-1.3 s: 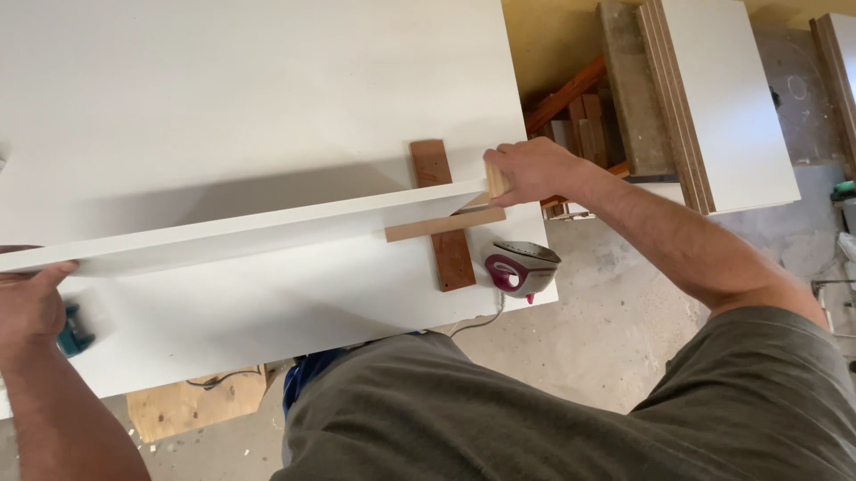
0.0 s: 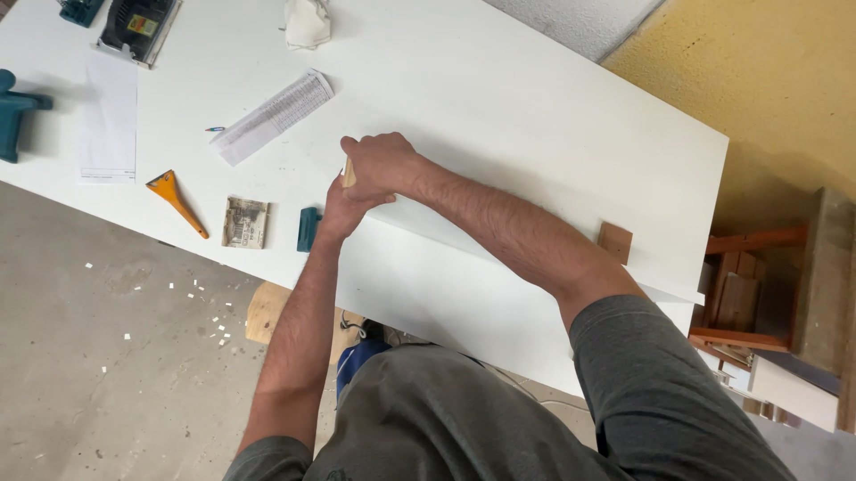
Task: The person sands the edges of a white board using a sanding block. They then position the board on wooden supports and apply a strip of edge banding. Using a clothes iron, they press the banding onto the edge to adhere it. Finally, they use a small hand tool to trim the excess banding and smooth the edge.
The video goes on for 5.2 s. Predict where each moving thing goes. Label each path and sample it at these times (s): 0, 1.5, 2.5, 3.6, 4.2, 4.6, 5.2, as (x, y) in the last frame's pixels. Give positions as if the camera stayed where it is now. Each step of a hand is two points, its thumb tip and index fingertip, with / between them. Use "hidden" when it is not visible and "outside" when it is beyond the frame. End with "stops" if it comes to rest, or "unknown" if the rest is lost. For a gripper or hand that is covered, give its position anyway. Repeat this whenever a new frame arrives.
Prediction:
long white board: (515, 254) (454, 226) (490, 239) (517, 248) stops
small wooden block: (349, 172) (597, 345) (584, 351) stops
large teal end cutter with handle: (13, 114) (13, 114) (13, 114) outside (47, 118) (319, 242) (333, 208)
left hand: (394, 202)/(372, 167) (361, 190)/(346, 160) (359, 204)/(336, 177) (48, 147)/(9, 122) (60, 138)/(47, 127) (321, 266)/(342, 277) (292, 159)/(330, 159)
right hand: (348, 194)/(351, 155) (588, 347)/(605, 339) (612, 299)/(629, 309) (379, 304)/(373, 287) (324, 267)/(316, 253) (334, 296)/(324, 277) (348, 227)/(351, 197)

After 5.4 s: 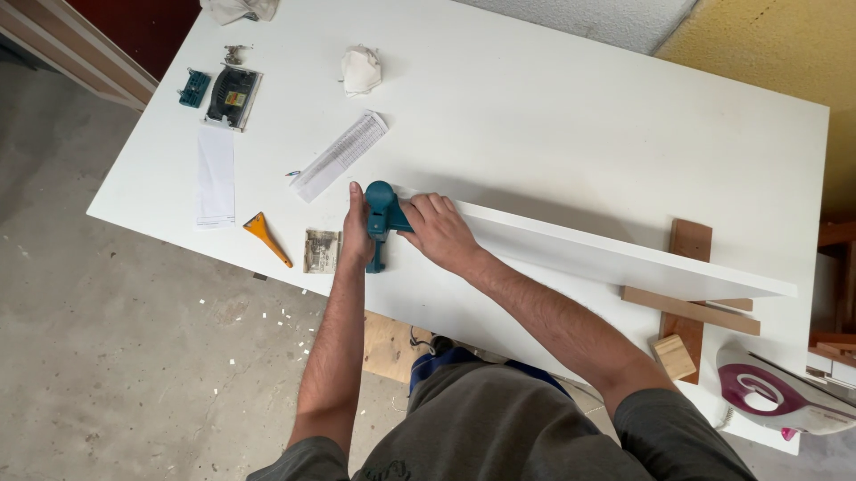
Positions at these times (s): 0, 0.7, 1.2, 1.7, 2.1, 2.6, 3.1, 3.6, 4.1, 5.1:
large teal end cutter with handle: (384, 212) (379, 191) (388, 183) (387, 185) (235, 288) (487, 262) (847, 255) outside outside outside
left hand: (352, 188)/(380, 185) (353, 186)/(382, 182) (379, 168)/(388, 192) (401, 175)/(388, 189) (228, 293)/(210, 289) (450, 262)/(449, 211) (762, 285)/(722, 270) (794, 284)/(765, 254) (769, 312)/(750, 283) (805, 293)/(815, 266)
right hand: (402, 231)/(403, 206) (399, 211)/(402, 188) (408, 206)/(416, 191) (404, 208)/(411, 191) (411, 171)/(419, 173) (472, 297)/(458, 264) (683, 317)/(695, 301) (743, 299)/(755, 288) (735, 297)/(738, 292) outside

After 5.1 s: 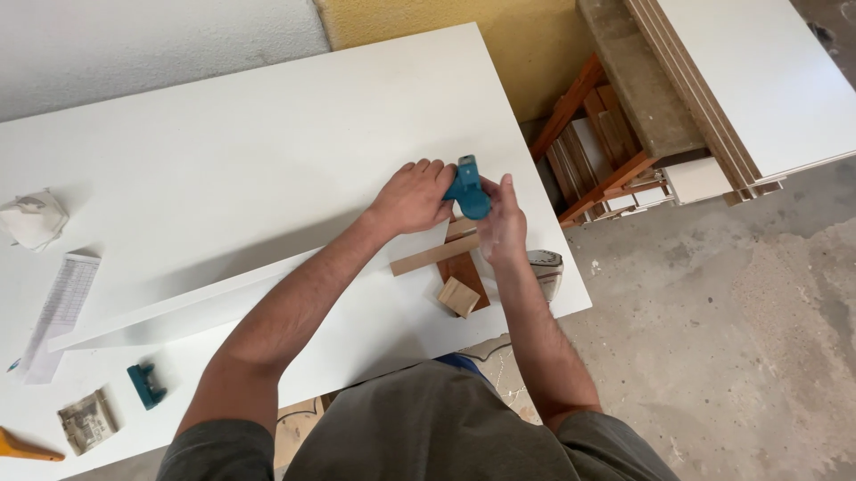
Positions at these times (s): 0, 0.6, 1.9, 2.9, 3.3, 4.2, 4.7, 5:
long white board: (261, 283) (261, 283) (265, 272) (262, 274) (261, 276) (264, 271) (262, 280) (241, 276)
large teal end cutter with handle: (467, 187) (214, 347) outside stops
small teal edge trimmer: (146, 385) (146, 385) (146, 385) (146, 385) (146, 385) (124, 370) (43, 409) (43, 409)
left hand: (451, 204)/(447, 178) (251, 354)/(247, 357) (153, 325)/(144, 322) (132, 340)/(131, 342) (128, 338)/(127, 337) (150, 375)/(129, 355) (66, 354)/(13, 346) (170, 314)/(151, 273)
right hand: (511, 176)/(473, 179) (449, 345)/(467, 357) (305, 269)/(294, 246) (298, 269)/(291, 247) (297, 268)/(292, 248) (316, 262)/(314, 244) (422, 226)/(420, 213) (441, 217)/(443, 209)

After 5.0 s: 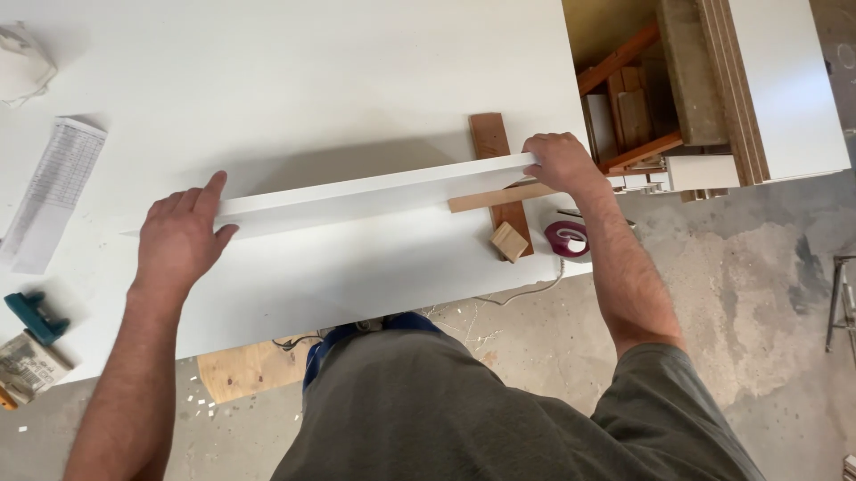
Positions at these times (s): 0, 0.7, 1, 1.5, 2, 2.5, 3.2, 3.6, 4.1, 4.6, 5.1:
long white board: (341, 198) (272, 223) (259, 251) (280, 307) (295, 310) (294, 318) (247, 312) (247, 312) (247, 320) (227, 309) (242, 306)
small teal edge trimmer: (36, 318) (36, 318) (36, 318) (36, 318) (36, 318) (36, 318) (13, 325) outside (138, 421) (80, 409) (104, 401)
left hand: (230, 228)/(218, 176) (101, 252)/(84, 232) (98, 283)/(83, 270) (158, 368)/(165, 353) (183, 355)/(193, 330) (207, 349)/(182, 332) (21, 324)/(6, 299) (1, 335)/outside (156, 312)/(165, 295) (235, 328)/(254, 301) (235, 328)/(255, 292)
right hand: (528, 170)/(531, 162) (465, 197)/(473, 187) (446, 219)/(449, 202) (448, 305)/(440, 296) (435, 307)/(422, 295) (404, 337)/(423, 297) (173, 395)/(181, 383) outside/(27, 335) (147, 418)/(180, 397) (91, 408)/(123, 396) (118, 397)/(145, 389)

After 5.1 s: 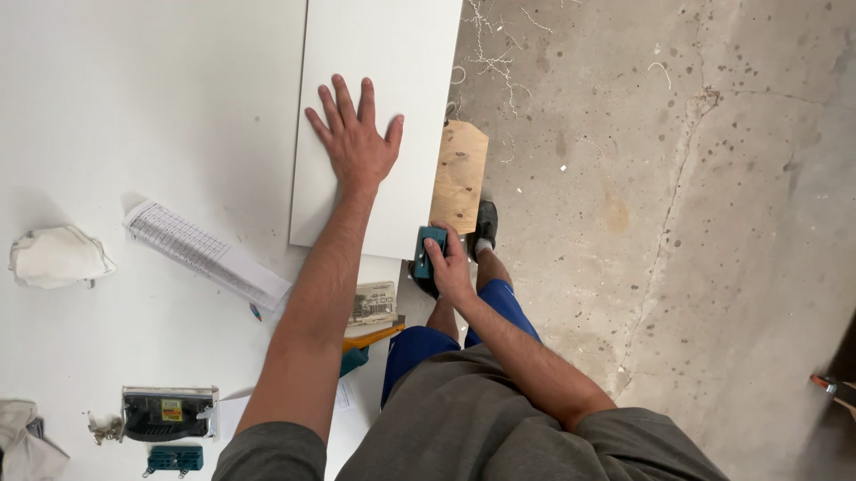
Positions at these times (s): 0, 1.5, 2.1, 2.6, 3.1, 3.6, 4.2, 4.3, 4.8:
long white board: (377, 100) (378, 32) (377, 41) stops
small wooden block: outside outside outside outside outside outside outside outside (459, 146)
small teal edge trimmer: (429, 253) outside (471, 136) (276, 248) (245, 230) (240, 239) stops
worn sandpaper piece: (373, 303) (373, 303) (373, 303) (368, 292) (359, 247) (376, 191) (379, 208) (376, 192) (404, 131)
left hand: (400, 116)/(365, 79) (403, 116)/(390, 76) (404, 118)/(390, 92) (297, 261)/(246, 246) (287, 229)/(231, 228) (378, 190)/(373, 197) (383, 191)/(383, 201) (378, 177)/(372, 175) (395, 134)/(396, 108)
right hand: (430, 240)/(433, 224) outside (477, 121)/(477, 108) (393, 295)/(392, 284) (385, 250)/(386, 241) outside outside outside (449, 178)/(435, 109)

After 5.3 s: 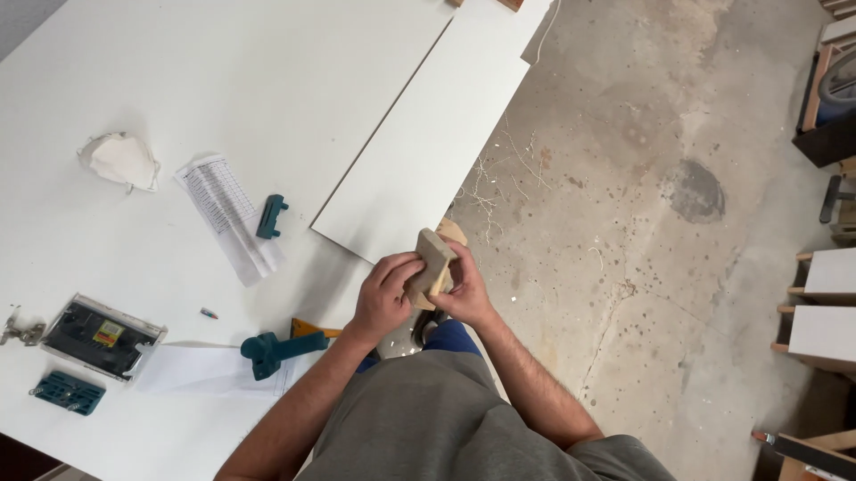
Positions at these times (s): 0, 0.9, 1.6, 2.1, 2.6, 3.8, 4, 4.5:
long white board: (421, 140) (421, 140) (411, 153) (401, 170) (398, 178) (401, 177) (404, 176) (406, 167)
small wooden block: (436, 271) (439, 287) (453, 253) (448, 215) (455, 194) (436, 229) (474, 167) (465, 186)
worn sandpaper piece: (427, 262) (412, 283) (427, 275) (417, 245) (426, 223) (400, 269) (447, 190) (430, 224)
left hand: (412, 272)/(423, 262) (431, 284)/(429, 276) (427, 173)/(418, 147) (436, 157)/(417, 120) (437, 154)/(417, 123) (437, 150)/(412, 119) (437, 154)/(414, 124) (432, 158)/(414, 119)
right hand: (417, 288)/(444, 242) (419, 305)/(429, 260) (439, 261)/(447, 246) (426, 240)/(429, 231) (433, 221)/(435, 211) (414, 257)/(414, 253) (453, 192)/(456, 181) (442, 215)/(440, 212)

